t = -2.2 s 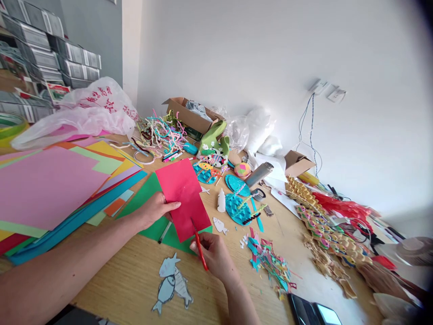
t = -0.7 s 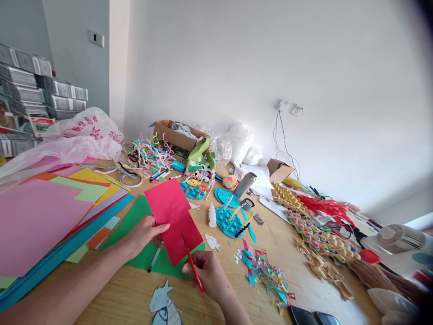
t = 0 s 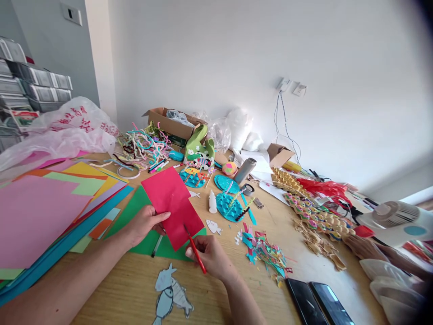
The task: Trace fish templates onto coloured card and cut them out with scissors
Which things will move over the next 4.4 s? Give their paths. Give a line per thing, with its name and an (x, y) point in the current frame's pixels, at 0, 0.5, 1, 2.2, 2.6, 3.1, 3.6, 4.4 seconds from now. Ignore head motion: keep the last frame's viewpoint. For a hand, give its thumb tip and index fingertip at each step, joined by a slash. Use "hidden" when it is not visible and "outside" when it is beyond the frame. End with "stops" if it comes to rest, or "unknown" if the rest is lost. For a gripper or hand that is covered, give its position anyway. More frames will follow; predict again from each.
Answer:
left hand: (174, 214)/(173, 218) (175, 215)/(174, 219) (175, 214)/(172, 221) (178, 217)/(175, 224) (177, 218)/(175, 224) (177, 217)/(174, 225) (177, 218)/(174, 226) (178, 219)/(175, 229)
right hand: (180, 254)/(196, 259) (181, 252)/(195, 258) (187, 249)/(192, 259) (188, 243)/(194, 265) (185, 247)/(194, 263) (186, 243)/(195, 264) (185, 243)/(194, 262) (183, 247)/(193, 262)

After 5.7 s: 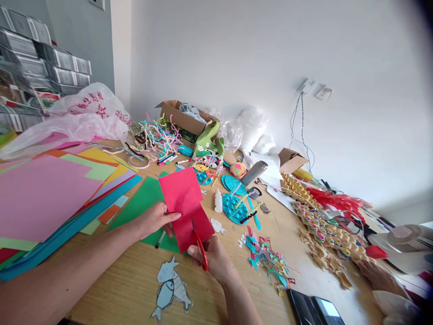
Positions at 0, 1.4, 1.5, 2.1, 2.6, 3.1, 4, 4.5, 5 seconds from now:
large red card sheet: (185, 208) (186, 208) (186, 208) (184, 201) (176, 206) (178, 220) (181, 223) stops
red-handled scissors: (200, 244) (200, 242) (200, 242) (200, 246) (211, 246) (207, 260) (204, 260) stops
left hand: (186, 216)/(181, 226) (187, 218)/(184, 226) (187, 219)/(185, 226) (182, 207)/(182, 211) (171, 206)/(172, 204) (172, 220)/(173, 218) (177, 224)/(176, 224) unknown
right hand: (186, 254)/(192, 252) (190, 242)/(195, 249) (190, 243)/(195, 245) (187, 248)/(196, 256) (208, 251)/(199, 254) (197, 273)/(203, 274) (192, 270)/(202, 274) stops

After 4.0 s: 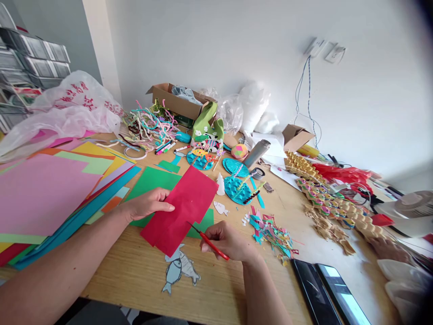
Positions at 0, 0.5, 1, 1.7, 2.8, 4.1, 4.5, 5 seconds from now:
large red card sheet: (182, 208) (183, 208) (184, 209) (186, 212) (187, 215) (187, 213) (183, 191) (179, 182)
red-handled scissors: (207, 240) (207, 241) (206, 241) (206, 241) (203, 241) (202, 241) (208, 229) (208, 214)
right hand: (196, 250)/(207, 253) (197, 250)/(206, 253) (196, 250)/(206, 252) (194, 250)/(207, 253) (192, 250)/(205, 255) (191, 250)/(206, 254) (196, 235)/(205, 236) (190, 224)/(200, 219)

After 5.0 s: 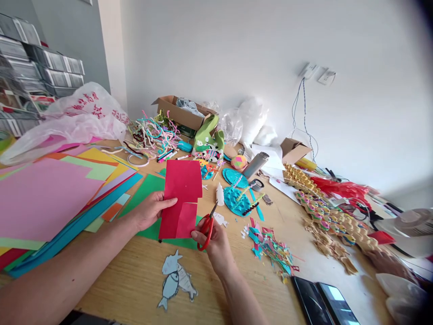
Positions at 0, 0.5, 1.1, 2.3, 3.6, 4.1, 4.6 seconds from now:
large red card sheet: (181, 191) (179, 186) (164, 171) (186, 196) (144, 158) (170, 177) (205, 194)
red-handled scissors: (208, 225) (209, 225) (227, 218) (222, 219) (186, 164) (197, 179) (233, 191)
small red card rectangle: (187, 220) (188, 223) (207, 212) (198, 224) (187, 170) (178, 172) (169, 175)
black and clear pen: (160, 240) (160, 240) (160, 240) (160, 240) (160, 240) (160, 240) (167, 221)
left hand: (180, 200)/(184, 198) (180, 198)/(181, 197) (167, 185)/(169, 180) (180, 208)/(186, 202) (153, 173)/(156, 169) (169, 186)/(171, 187) (177, 214)/(165, 215)
right hand: (190, 234)/(199, 229) (193, 232)/(199, 227) (212, 220)/(215, 213) (208, 220)/(212, 216) (182, 166)/(186, 170) (188, 180)/(194, 180) (222, 190)/(226, 192)

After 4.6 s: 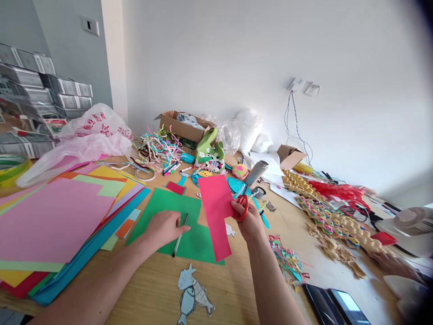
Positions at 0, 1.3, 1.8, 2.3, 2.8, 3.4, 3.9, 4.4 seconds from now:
large red card sheet: (216, 207) (168, 238) stops
red-handled scissors: (242, 202) (197, 206) (237, 267) (244, 274) (246, 285) hidden hidden hidden
black and clear pen: (180, 235) (163, 206) (177, 222) (177, 214) (169, 198) (157, 184) stops
left hand: (188, 226)/(177, 229) (160, 214)/(156, 218) (165, 225)/(168, 230) (167, 215)/(168, 220) (162, 200)/(162, 202) (157, 189)/(151, 188) (89, 230)/(84, 226) (85, 231)/(84, 231)
right hand: (231, 202)/(233, 203) (195, 211)/(202, 213) (238, 267)/(236, 271) (251, 273)/(249, 280) (232, 239)/(232, 245) (227, 238)/(224, 238) unknown

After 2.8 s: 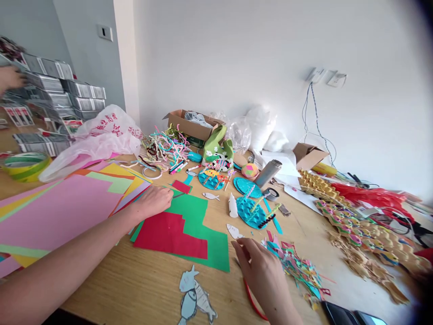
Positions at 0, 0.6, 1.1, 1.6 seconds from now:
black and clear pen: (173, 197) (162, 183) stops
left hand: (167, 198)/(167, 200) (162, 188)/(156, 186) (96, 225)/(92, 220) (92, 225)/(92, 225)
right hand: (237, 243)/(237, 249) (232, 242)/(229, 242) unknown

